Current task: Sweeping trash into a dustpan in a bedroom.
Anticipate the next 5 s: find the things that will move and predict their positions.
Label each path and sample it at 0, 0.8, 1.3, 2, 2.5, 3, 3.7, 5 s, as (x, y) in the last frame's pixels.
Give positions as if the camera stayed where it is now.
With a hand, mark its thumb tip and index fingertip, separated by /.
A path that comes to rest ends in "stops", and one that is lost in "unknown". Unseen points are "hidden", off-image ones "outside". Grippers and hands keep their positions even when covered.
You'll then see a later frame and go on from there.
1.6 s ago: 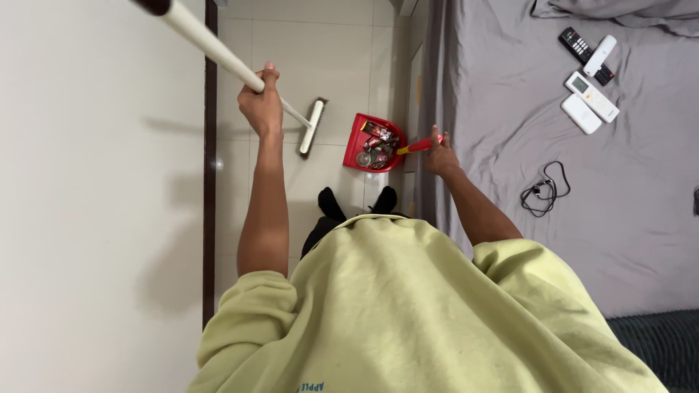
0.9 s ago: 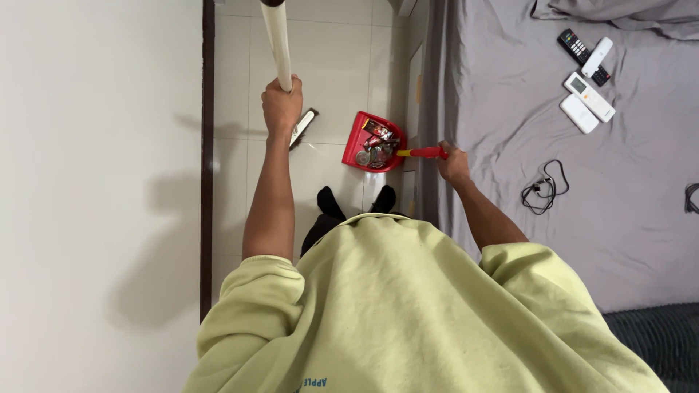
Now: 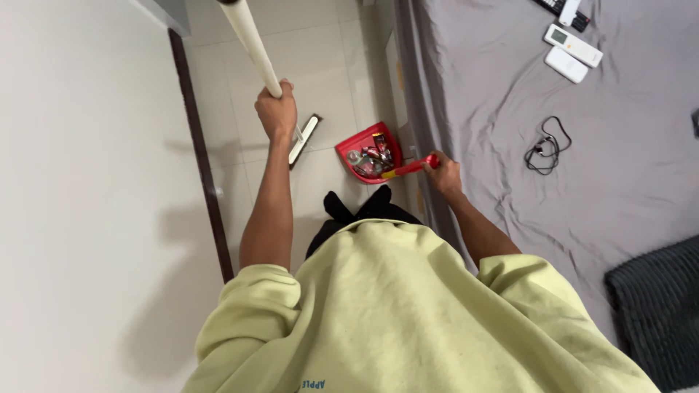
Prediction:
white broom with dark grip: (271, 81) (302, 51) (296, 41) (339, 42) (364, 25) (404, 35) (423, 18) (432, 7)
red long-handled dustpan: (370, 155) (372, 141) (374, 150) stops
left hand: (285, 80)/(289, 88) (318, 56)/(315, 64) (309, 46)/(308, 58) (344, 65)/(340, 67) (372, 22)/(370, 19) (396, 30)/(391, 54) (420, 33)/(417, 40) (427, 23)/(422, 31)
right hand: (422, 163)/(431, 152) (407, 168)/(418, 160) (383, 149)/(404, 137) (304, 15)/outside (343, 22)/(333, 10) (382, 11)/(371, 1) outside outside

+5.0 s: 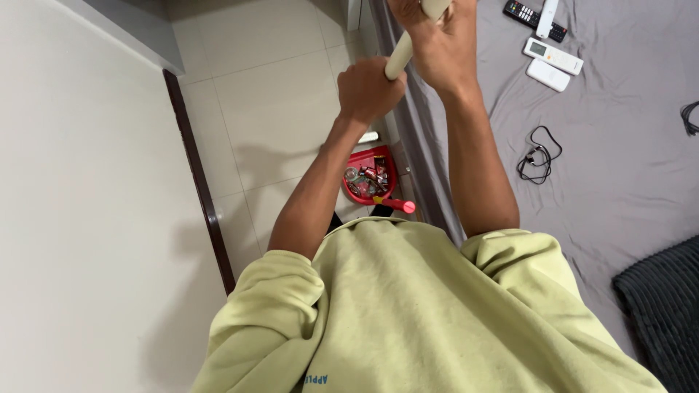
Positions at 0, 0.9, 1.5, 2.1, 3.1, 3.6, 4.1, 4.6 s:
white broom with dark grip: (398, 62) (396, 71) (374, 84) (361, 85) (369, 103) (363, 80) (377, 69) (385, 70)
left hand: (397, 71)/(394, 77) (395, 85)/(390, 91) (376, 87)/(373, 91) (367, 96)/(363, 102) (377, 98)/(371, 100) (374, 77)/(362, 66) (379, 77)/(371, 76) (386, 78)/(376, 86)
right hand: outside/(400, 13) outside (351, 50)/(340, 54) (321, 57)/(314, 61) (351, 85)/(336, 70) (350, 93)/(336, 67) (365, 60)/(329, 25) (376, 70)/(345, 52)

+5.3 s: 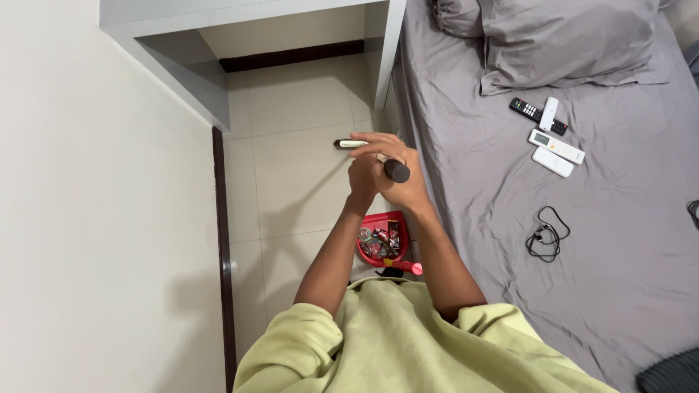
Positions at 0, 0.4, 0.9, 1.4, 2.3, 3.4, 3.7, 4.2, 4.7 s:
white broom with dark grip: (383, 160) (405, 145) (402, 152) (398, 146) (405, 131) (399, 154) (395, 150) (382, 156) (319, 174)
left hand: (394, 166)/(387, 159) (404, 159)/(394, 160) (404, 150)/(396, 153) (401, 145)/(396, 142) (404, 146)/(400, 147) (396, 152)/(394, 157) (392, 144)/(393, 158) (391, 153)/(384, 154) (329, 166)/(328, 165)
right hand: (377, 170)/(356, 155) (388, 135)/(369, 115) (389, 145)/(368, 132) (394, 146)/(376, 130) (393, 130)/(369, 110) (393, 149)/(371, 128) (387, 144)/(364, 126) (375, 147)/(350, 136) (299, 164)/(287, 162)

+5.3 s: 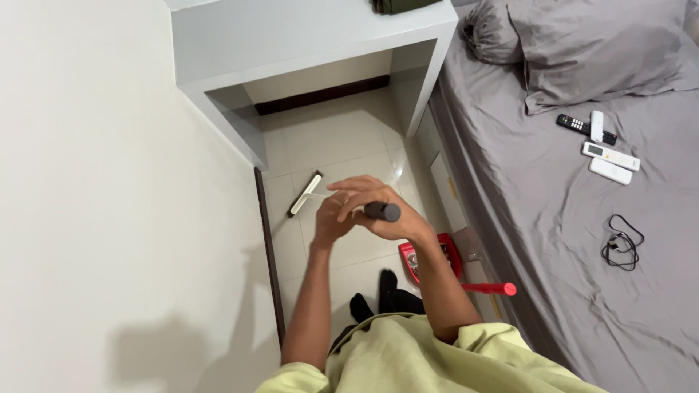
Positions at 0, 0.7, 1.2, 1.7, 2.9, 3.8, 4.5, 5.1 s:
white broom with dark grip: (352, 204) (397, 151) (451, 132) (347, 96) (410, 115) (357, 106) (437, 126) (456, 133)
left hand: (360, 206)/(360, 196) (396, 167)/(394, 160) (445, 153)/(442, 158) (350, 119)/(348, 121) (426, 143)/(419, 148) (353, 125)/(355, 127) (436, 152)/(441, 149) (449, 155)/(451, 155)
right hand: (360, 219)/(345, 218) (417, 146)/(395, 130) (471, 99)/(473, 74) (366, 61)/(372, 49) (421, 75)/(411, 50) (384, 77)/(378, 63) (464, 83)/(464, 73) (496, 93)/(503, 82)

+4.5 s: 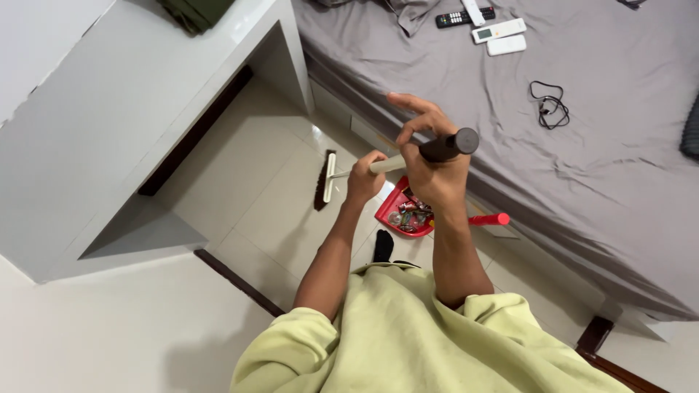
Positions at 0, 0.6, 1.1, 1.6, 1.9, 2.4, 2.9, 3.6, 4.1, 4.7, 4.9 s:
white broom with dark grip: (382, 166) (408, 163) (278, 129) (266, 116) (274, 117) (321, 113) (285, 100) (320, 104) (367, 119) (325, 112) (332, 118)
left hand: (383, 165)/(386, 159) (399, 163)/(400, 161) (285, 136)/(287, 131) (267, 124)/(270, 114) (275, 126)/(280, 112) (324, 125)/(326, 123) (285, 111)/(289, 107) (321, 118)/(325, 117) (373, 133)/(374, 133) (323, 121)/(325, 123) (331, 127)/(335, 128)
right hand: (408, 147)/(404, 142) (452, 140)/(458, 132) (307, 127)/(301, 124) (278, 120)/(272, 119) (284, 119)/(277, 119) (337, 105)/(328, 95) (299, 103)/(292, 95) (334, 96)/(322, 82) (378, 98)/(367, 77) (338, 97)/(330, 80) (343, 100)/(331, 85)

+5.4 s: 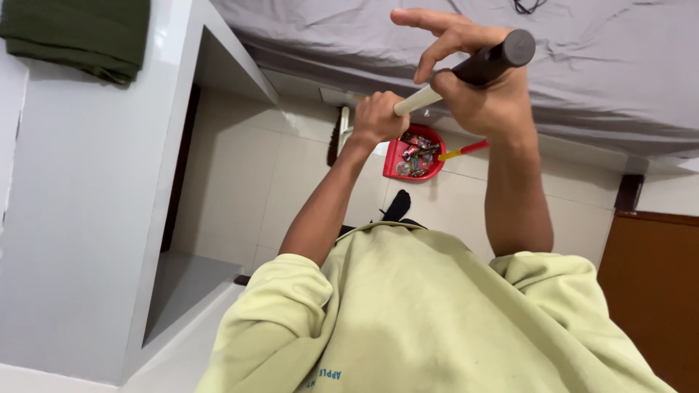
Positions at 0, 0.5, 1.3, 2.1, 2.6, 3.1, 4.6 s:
white broom with dark grip: (408, 105) (435, 99) (414, 110) (474, 177) (521, 233) (488, 241) (350, 134)
left hand: (402, 112)/(406, 113) (424, 105)/(423, 109) (409, 118)/(410, 121) (471, 191)/(456, 190) (502, 229)/(502, 230) (470, 228)/(469, 229) (346, 131)/(347, 137)
right hand: (440, 78)/(424, 75) (490, 59)/(488, 30) (448, 70)/(445, 28) (559, 100)/(550, 112) (610, 195)/(602, 194) (568, 222)/(561, 221) (378, 116)/(366, 102)

